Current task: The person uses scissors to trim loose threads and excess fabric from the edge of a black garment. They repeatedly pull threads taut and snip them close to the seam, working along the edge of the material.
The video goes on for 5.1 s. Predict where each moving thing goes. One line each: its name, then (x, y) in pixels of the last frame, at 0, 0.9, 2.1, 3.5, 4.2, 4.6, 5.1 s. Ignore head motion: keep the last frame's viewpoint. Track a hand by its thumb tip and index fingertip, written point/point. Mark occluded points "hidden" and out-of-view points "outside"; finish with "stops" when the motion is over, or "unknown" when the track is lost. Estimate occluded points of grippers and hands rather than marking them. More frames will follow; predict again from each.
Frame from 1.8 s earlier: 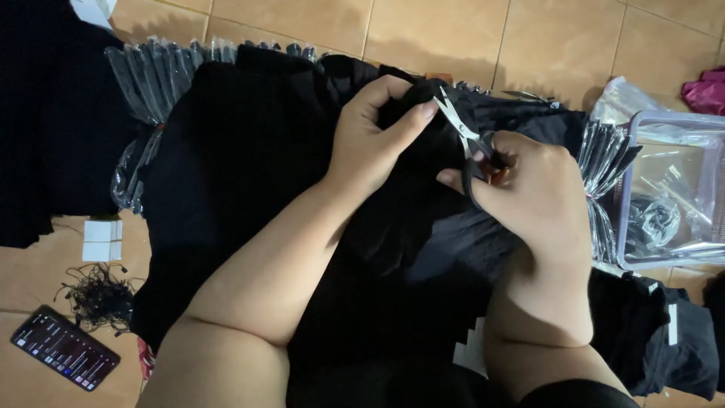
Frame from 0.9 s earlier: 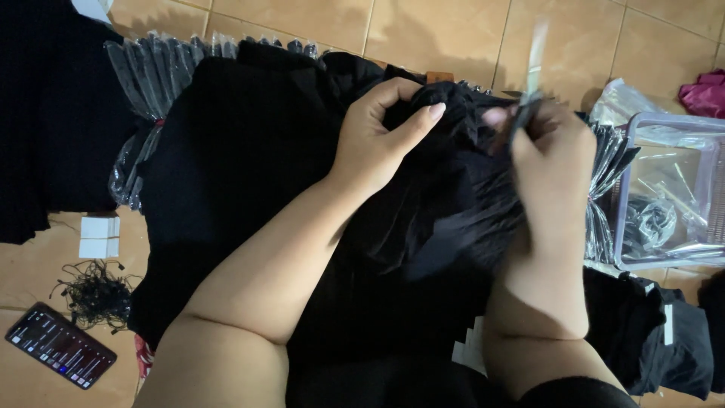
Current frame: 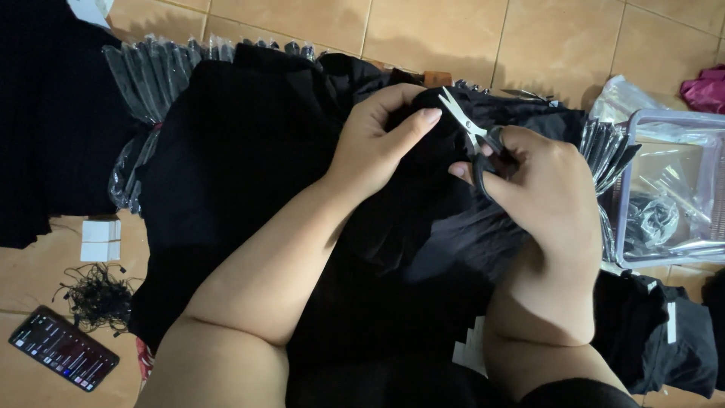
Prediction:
black-handled scissors: (470, 129) (538, 95) (621, 105) (588, 76) (592, 94) (603, 129) (596, 97)
left hand: (436, 111)/(446, 107) (394, 137)/(403, 132) (457, 145)/(465, 141) (430, 107)/(442, 109) (434, 112)/(433, 80) (454, 142)/(459, 121) (431, 149)/(449, 123)
right hand: (453, 168)/(493, 175) (509, 110)/(506, 108) (514, 115)/(551, 106) (505, 100)/(519, 96) (500, 102)/(529, 105) (506, 134)/(539, 121) (505, 120)/(515, 108)

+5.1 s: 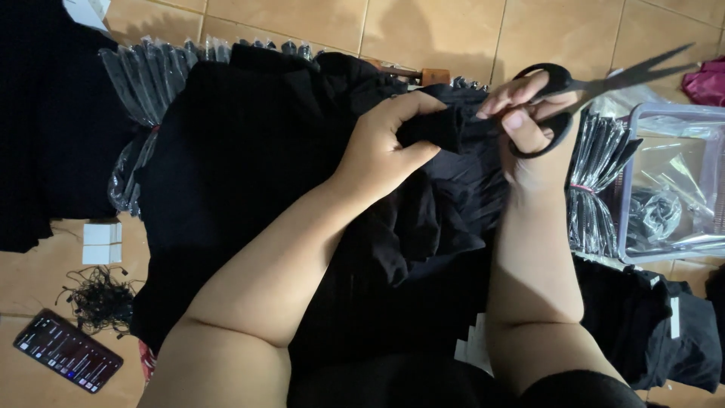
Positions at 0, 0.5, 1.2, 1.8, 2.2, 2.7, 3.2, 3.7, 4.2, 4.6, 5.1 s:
black-handled scissors: (597, 88) (617, 60) (584, 94) (593, 96) (538, 138) (472, 121) (471, 118) (467, 120) (557, 78) (555, 73) (532, 103)
left hand: (431, 144)/(448, 117) (415, 248)/(438, 163) (432, 165)/(464, 125) (463, 148)/(462, 126) (426, 95)/(432, 106) (425, 97)/(413, 126) (425, 98)/(416, 126) (431, 104)/(422, 130) (438, 108)/(431, 131) (460, 124)/(462, 124) (475, 160)/(446, 137)
right hand: (505, 113)/(515, 101) (542, 73)/(548, 69) (487, 139)/(513, 120) (490, 120)/(516, 118) (498, 170)/(515, 142) (489, 155)/(503, 162) (497, 151)/(516, 167) (492, 154)/(520, 168) (506, 94)/(516, 91) (475, 128)/(483, 105) (456, 137)/(475, 124)

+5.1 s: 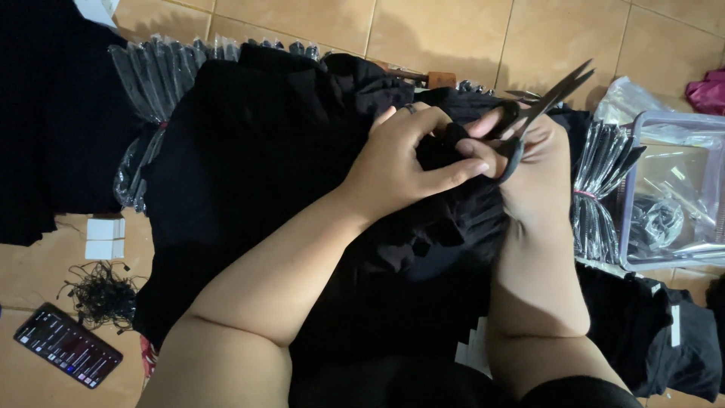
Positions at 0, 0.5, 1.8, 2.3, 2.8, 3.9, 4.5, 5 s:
black-handled scissors: (537, 110) (584, 68) (491, 145) (469, 131) (578, 83) (562, 99) (608, 59) (437, 118)
black garment: (436, 202) (436, 188) (430, 184) (431, 184) (440, 185) (440, 186) (427, 186) (406, 190)
left hand: (480, 165)/(451, 141) (446, 120)/(464, 119) (419, 89)/(425, 111) (433, 105)/(436, 122) (435, 111)/(445, 121) (433, 109)/(446, 117) (389, 121)/(345, 62) (370, 104)/(346, 75)
right hand: (461, 141)/(480, 129) (510, 124)/(515, 109) (469, 178)/(501, 188) (450, 172)/(497, 181) (533, 100)/(540, 92) (514, 128)/(523, 124) (582, 93)/(535, 80) (409, 146)/(414, 139)

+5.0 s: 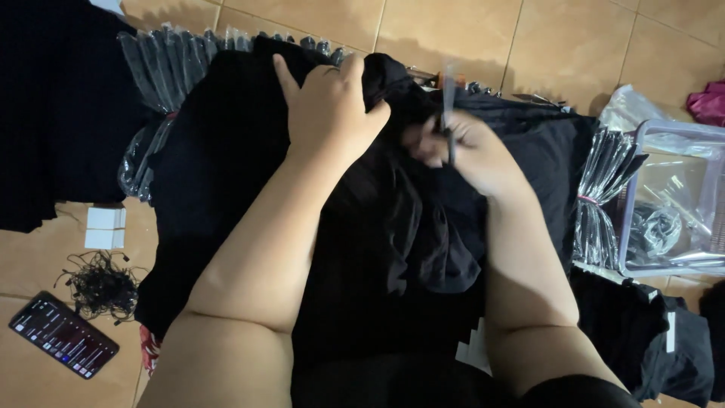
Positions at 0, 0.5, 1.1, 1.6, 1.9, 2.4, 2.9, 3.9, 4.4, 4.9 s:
black-handled scissors: (447, 117) (568, 81) (528, 126) (564, 93) (587, 91) (490, 109) (544, 88) (554, 94) (561, 105) (524, 134)
black garment: (413, 187) (425, 187) (427, 191) (428, 191) (429, 191) (428, 191) (423, 192) (432, 191) stops
left hand: (381, 99)/(359, 70) (421, 108)/(407, 97) (418, 117)/(410, 79) (401, 108)/(429, 105) (402, 108)/(412, 126) (404, 118)/(422, 132) (399, 121)/(423, 63) (436, 113)/(438, 115) (437, 102)/(435, 102) (444, 106)/(438, 111)
right hand: (418, 143)/(424, 136) (520, 90)/(515, 88) (458, 126)/(479, 114) (493, 88)/(518, 97) (536, 81)/(552, 78) (442, 111)/(462, 109) (476, 96)/(500, 99) (480, 95)/(499, 108) (485, 101)/(510, 104) (455, 124)/(477, 125)

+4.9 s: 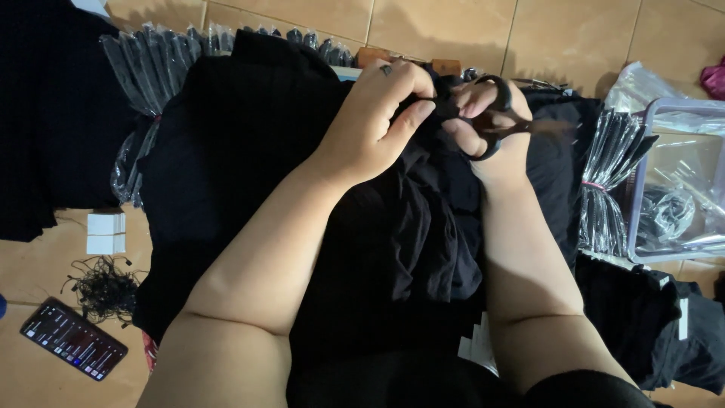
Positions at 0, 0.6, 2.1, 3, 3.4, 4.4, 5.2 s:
black-handled scissors: (520, 125) (509, 81) (454, 109) (529, 81) (558, 87) (453, 103) (500, 84)
left hand: (432, 101)/(427, 106) (424, 90)/(428, 99) (413, 84)/(424, 94) (424, 100)/(428, 107) (429, 110)/(427, 123) (406, 81)/(412, 97) (415, 91)/(418, 107)
right hand: (447, 117)/(470, 117) (457, 109)/(467, 97) (434, 139)/(480, 142) (464, 108)/(474, 88) (493, 79)/(504, 102) (439, 128)/(483, 140) (463, 90)/(485, 103)

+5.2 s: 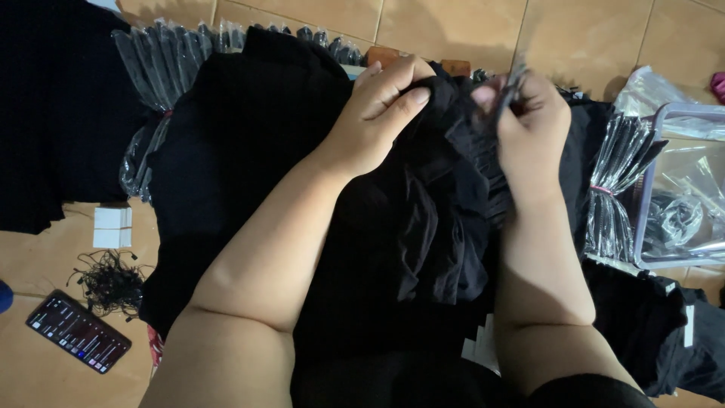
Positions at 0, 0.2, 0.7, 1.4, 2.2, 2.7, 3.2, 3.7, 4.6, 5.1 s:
black-handled scissors: (511, 86) (534, 87) (545, 105) (533, 97) (462, 104) (452, 105) (455, 105) (480, 92) (581, 70) (509, 90)
left hand: (427, 92)/(428, 108) (429, 97)/(434, 110) (426, 105)/(420, 102) (443, 118)/(444, 98) (419, 69)/(426, 69) (426, 76)/(432, 75) (421, 74)/(430, 71) (420, 73)/(428, 69) (437, 91)/(445, 85) (446, 103)/(437, 95)
right hand: (473, 91)/(495, 104) (459, 113)/(474, 96) (463, 117)/(482, 121) (457, 104)/(483, 109) (441, 140)/(460, 139) (430, 136)/(458, 142) (433, 138)/(458, 141) (452, 110)/(466, 120) (521, 72)/(538, 81) (465, 105)/(474, 100)

